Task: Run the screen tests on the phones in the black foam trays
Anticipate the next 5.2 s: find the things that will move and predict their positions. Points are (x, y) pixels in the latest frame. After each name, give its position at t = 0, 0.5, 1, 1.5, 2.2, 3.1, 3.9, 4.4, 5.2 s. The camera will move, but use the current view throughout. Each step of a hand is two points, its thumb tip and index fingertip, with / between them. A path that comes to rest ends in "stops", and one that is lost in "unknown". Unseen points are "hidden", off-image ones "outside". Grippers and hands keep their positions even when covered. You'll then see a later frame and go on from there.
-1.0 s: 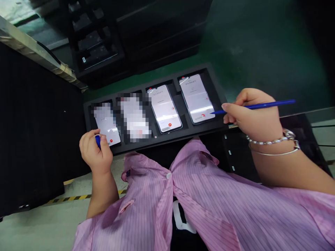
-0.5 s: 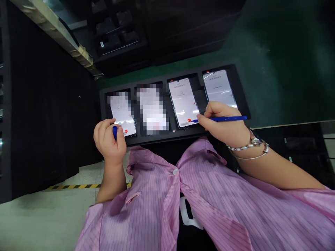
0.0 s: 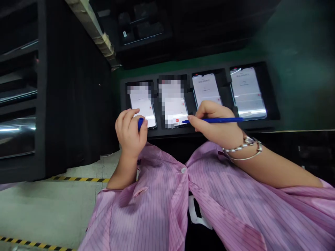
blue pen: (214, 121) (227, 112) (182, 117) (209, 108) (225, 144) (154, 68) stops
blue pen cap: (140, 124) (135, 129) (125, 132) (133, 135) (208, 154) hidden hidden hidden hidden
left hand: (145, 121)/(145, 120) (139, 126)/(142, 124) (127, 131)/(133, 129) (136, 134)/(140, 130) (209, 155)/(209, 165) (184, 126)/(180, 115) (151, 125)/(144, 114) (138, 121)/(123, 105) (180, 66)/(169, 66)
right hand: (191, 118)/(204, 123) (190, 117)/(200, 122) (147, 126)/(156, 128) (152, 122)/(169, 126) (229, 146)/(255, 158) (247, 122)/(241, 119) (263, 115)/(259, 106) (262, 111)/(275, 96) (195, 65)/(200, 67)

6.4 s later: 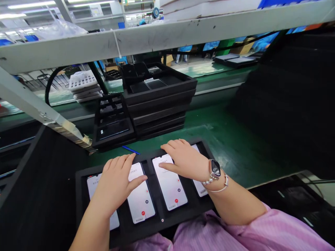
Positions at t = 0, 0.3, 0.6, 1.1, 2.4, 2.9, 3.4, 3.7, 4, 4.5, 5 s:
left hand: (145, 174)/(136, 155) (145, 184)/(136, 157) (145, 187)/(134, 158) (146, 183)/(134, 158) (145, 176)/(137, 154) (116, 165)/(114, 172) (142, 166)/(135, 171) (142, 168)/(133, 170) (142, 169)/(134, 170) (138, 163)/(130, 166) (136, 167)/(130, 167)
right hand: (160, 165)/(163, 151) (163, 170)/(163, 151) (166, 172)/(164, 150) (166, 172)/(163, 148) (165, 165)/(162, 144) (178, 152)/(196, 155) (177, 166)/(161, 141) (162, 160)/(169, 164) (162, 163)/(169, 160) (160, 160)/(166, 157) (159, 163)/(165, 159)

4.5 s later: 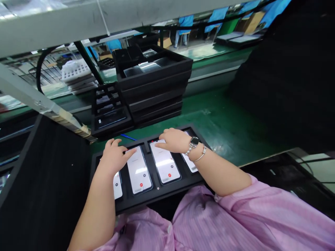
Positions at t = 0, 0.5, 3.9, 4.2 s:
smartphone: (165, 161) (165, 161) (173, 161) (165, 166)
left hand: (134, 148)/(128, 152) (133, 151)/(128, 153) (107, 165)/(103, 165) (114, 160)/(108, 160)
right hand: (155, 144)/(161, 141) (155, 147)/(161, 144) (178, 133)/(173, 129) (164, 141)/(160, 139)

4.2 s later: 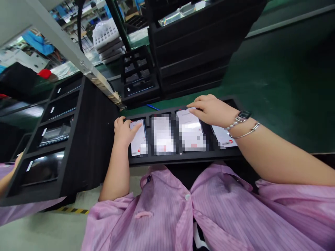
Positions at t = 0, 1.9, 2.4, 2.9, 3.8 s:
smartphone: (138, 137) (138, 138) (149, 134) stops
smartphone: (224, 130) hidden (243, 121) stops
left hand: (139, 123)/(133, 123) (132, 129)/(127, 120) (130, 136)/(130, 131) (158, 152)/(155, 144) (174, 144)/(164, 130)

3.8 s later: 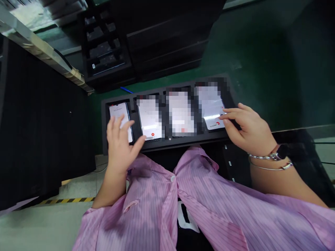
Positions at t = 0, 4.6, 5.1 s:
smartphone: (150, 118) (152, 119) (128, 123)
smartphone: (182, 113) (242, 88) (184, 112)
left hand: (144, 136)/(133, 122) (144, 115)/(153, 110) unknown
right hand: (226, 122)/(220, 120) (247, 104)/(211, 97) (185, 113)/(180, 104)

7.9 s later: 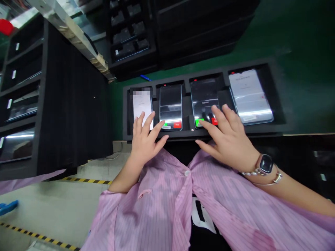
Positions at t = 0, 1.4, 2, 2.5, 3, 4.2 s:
left hand: (167, 137)/(165, 123) (141, 132)/(129, 117) (141, 132)/(130, 118) (176, 111)/(166, 91) (171, 163)/(166, 139) (173, 123)/(163, 105)
right hand: (199, 141)/(199, 119) (235, 134)/(280, 102) (234, 131)/(281, 103) (206, 106)/(216, 81) (287, 151)/(243, 126) (202, 128)/(209, 100)

